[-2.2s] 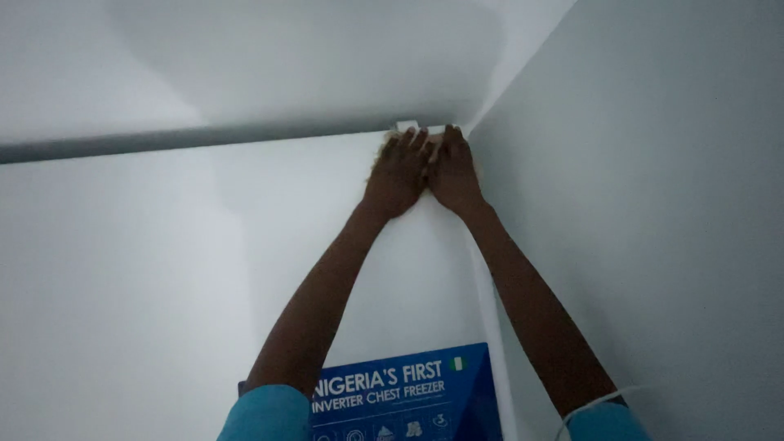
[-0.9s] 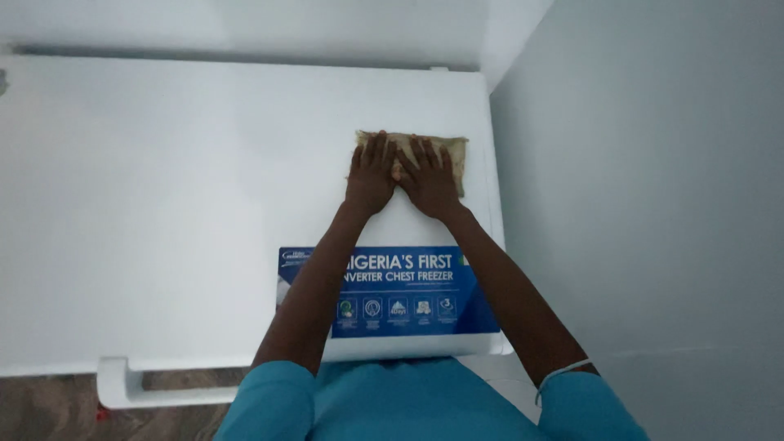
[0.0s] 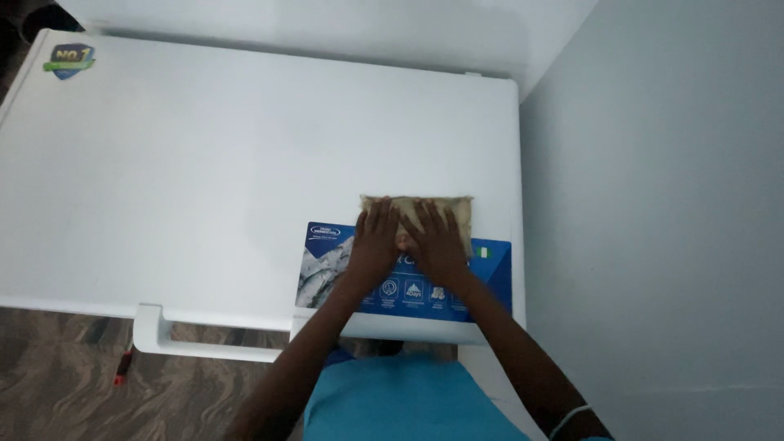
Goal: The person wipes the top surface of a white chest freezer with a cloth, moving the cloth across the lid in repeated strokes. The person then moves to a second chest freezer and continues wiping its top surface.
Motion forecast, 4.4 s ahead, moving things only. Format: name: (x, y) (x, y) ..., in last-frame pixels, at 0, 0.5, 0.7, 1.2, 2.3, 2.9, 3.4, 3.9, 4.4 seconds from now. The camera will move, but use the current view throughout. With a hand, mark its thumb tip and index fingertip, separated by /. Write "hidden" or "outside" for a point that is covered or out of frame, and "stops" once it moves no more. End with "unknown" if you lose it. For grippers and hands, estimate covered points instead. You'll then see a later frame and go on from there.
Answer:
beige cleaning cloth: (414, 224) (403, 271) (405, 279) (409, 288) (341, 329) (314, 342) (302, 307) (295, 250) (300, 188)
left hand: (404, 242)/(394, 206) (389, 291)/(380, 260) (399, 280)/(394, 249) (404, 293)/(399, 258) (333, 332)/(338, 300) (303, 343)/(306, 311) (293, 306)/(293, 275) (285, 246)/(283, 216) (290, 182)/(286, 156)
right hand: (399, 245)/(402, 213) (407, 286)/(406, 255) (409, 275)/(414, 240) (414, 280)/(443, 250) (346, 330)/(378, 313) (318, 333)/(344, 310) (308, 295)/(332, 273) (303, 239)/(324, 213) (304, 179)/(324, 155)

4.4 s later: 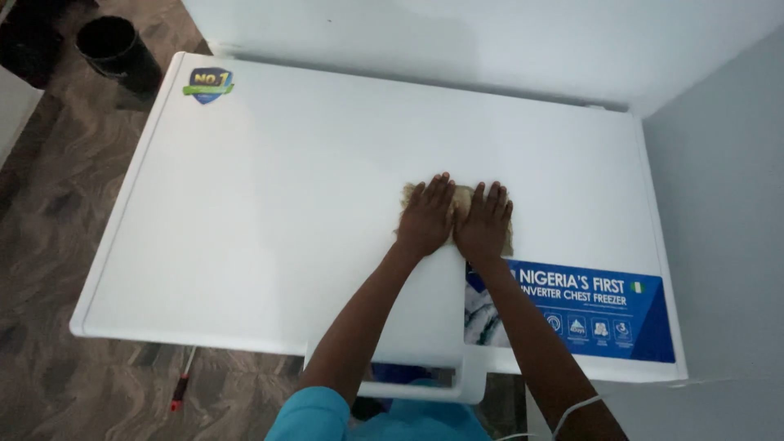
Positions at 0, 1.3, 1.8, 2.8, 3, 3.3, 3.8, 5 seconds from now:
beige cleaning cloth: (457, 216) (440, 137) (432, 134) (437, 130) (435, 132) (421, 139) (362, 151) (321, 256)
left hand: (451, 209)/(449, 181) (435, 125)/(429, 104) (430, 121)/(426, 100) (429, 119)/(427, 99) (426, 123)/(425, 103) (415, 124)/(414, 102) (354, 140)/(353, 114) (310, 251)/(303, 219)
right hand: (459, 206)/(483, 184) (443, 128)/(464, 109) (436, 124)/(459, 109) (441, 119)/(460, 105) (439, 123)/(460, 108) (423, 130)/(448, 114) (365, 143)/(388, 122) (318, 255)/(339, 224)

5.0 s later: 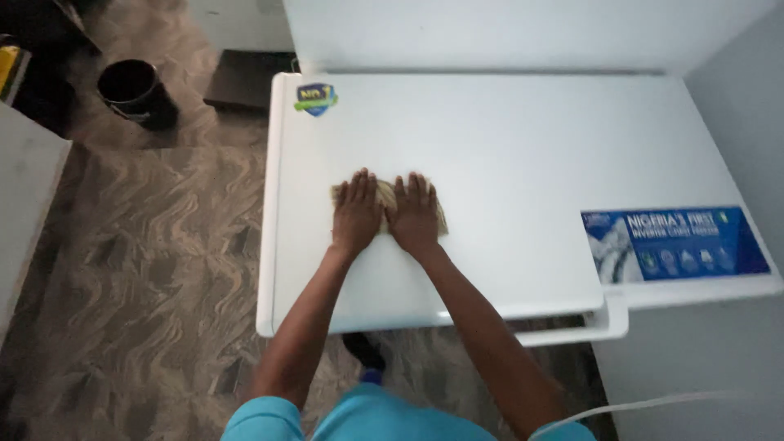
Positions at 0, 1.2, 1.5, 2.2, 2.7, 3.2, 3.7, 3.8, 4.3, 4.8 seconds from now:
beige cleaning cloth: (388, 206) (399, 290) (398, 258) (398, 217) (394, 208) (400, 189) (404, 172) (404, 171) (402, 178) (390, 226)
left hand: (379, 202)/(369, 175) (390, 285)/(379, 256) (391, 257)/(382, 227) (389, 212)/(383, 183) (388, 203)/(381, 173) (392, 182)/(388, 152) (397, 161)/(396, 135) (398, 160)/(396, 133) (398, 163)/(398, 137) (383, 224)/(378, 196)
right hand: (386, 206)/(401, 177) (395, 282)/(411, 252) (397, 253)/(412, 224) (397, 214)/(413, 188) (394, 203)/(413, 179) (400, 188)/(417, 165) (406, 172)/(421, 150) (406, 172)/(422, 151) (406, 189)/(422, 168) (395, 242)/(411, 212)

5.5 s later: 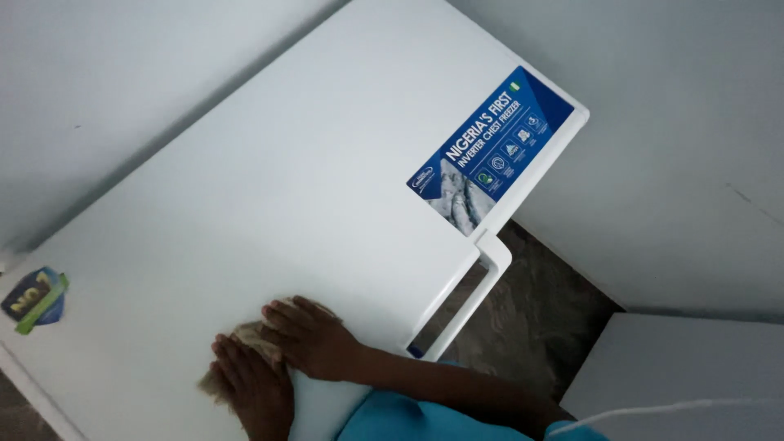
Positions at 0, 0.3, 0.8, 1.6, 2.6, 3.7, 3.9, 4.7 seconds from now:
beige cleaning cloth: (263, 347) (312, 282) (397, 212) (384, 295) (382, 367) (431, 304) (434, 294) (455, 287)
left hand: (277, 353)/(237, 340) (328, 291)/(289, 271) (403, 223)/(384, 189) (389, 325)/(374, 287) (374, 407)/(379, 368) (438, 336)/(451, 306) (451, 327)/(461, 297) (468, 323)/(476, 292)
right hand: (280, 354)/(265, 327) (329, 293)/(317, 263) (407, 226)/(420, 197) (397, 300)/(410, 273) (396, 381)/(410, 355) (440, 311)/(443, 305) (443, 303)/(444, 298) (465, 292)/(463, 293)

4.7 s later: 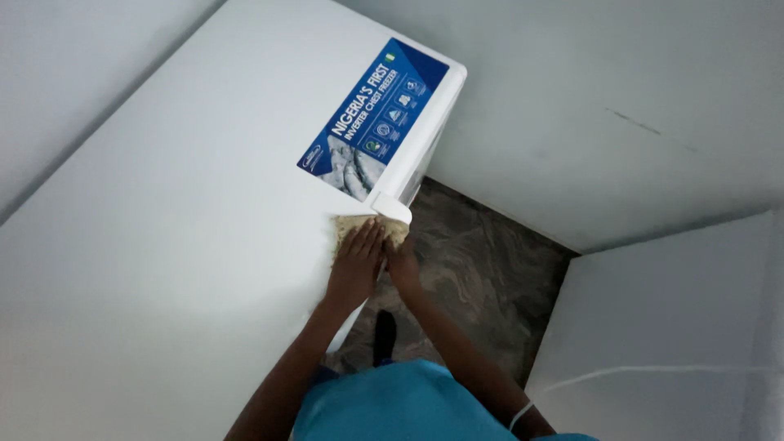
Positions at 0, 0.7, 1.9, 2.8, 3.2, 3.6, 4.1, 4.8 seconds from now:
beige cleaning cloth: (370, 235) (344, 250) (335, 376) (556, 435) outside outside (734, 433) outside
left hand: (378, 260)/(379, 231) (346, 282)/(353, 257) (330, 406)/(324, 378) (538, 434)/(538, 404) outside/(621, 438) outside outside outside
right hand: (387, 242)/(389, 244) (355, 265)/(358, 264) (346, 383)/(355, 354) outside/(576, 440) outside outside outside outside

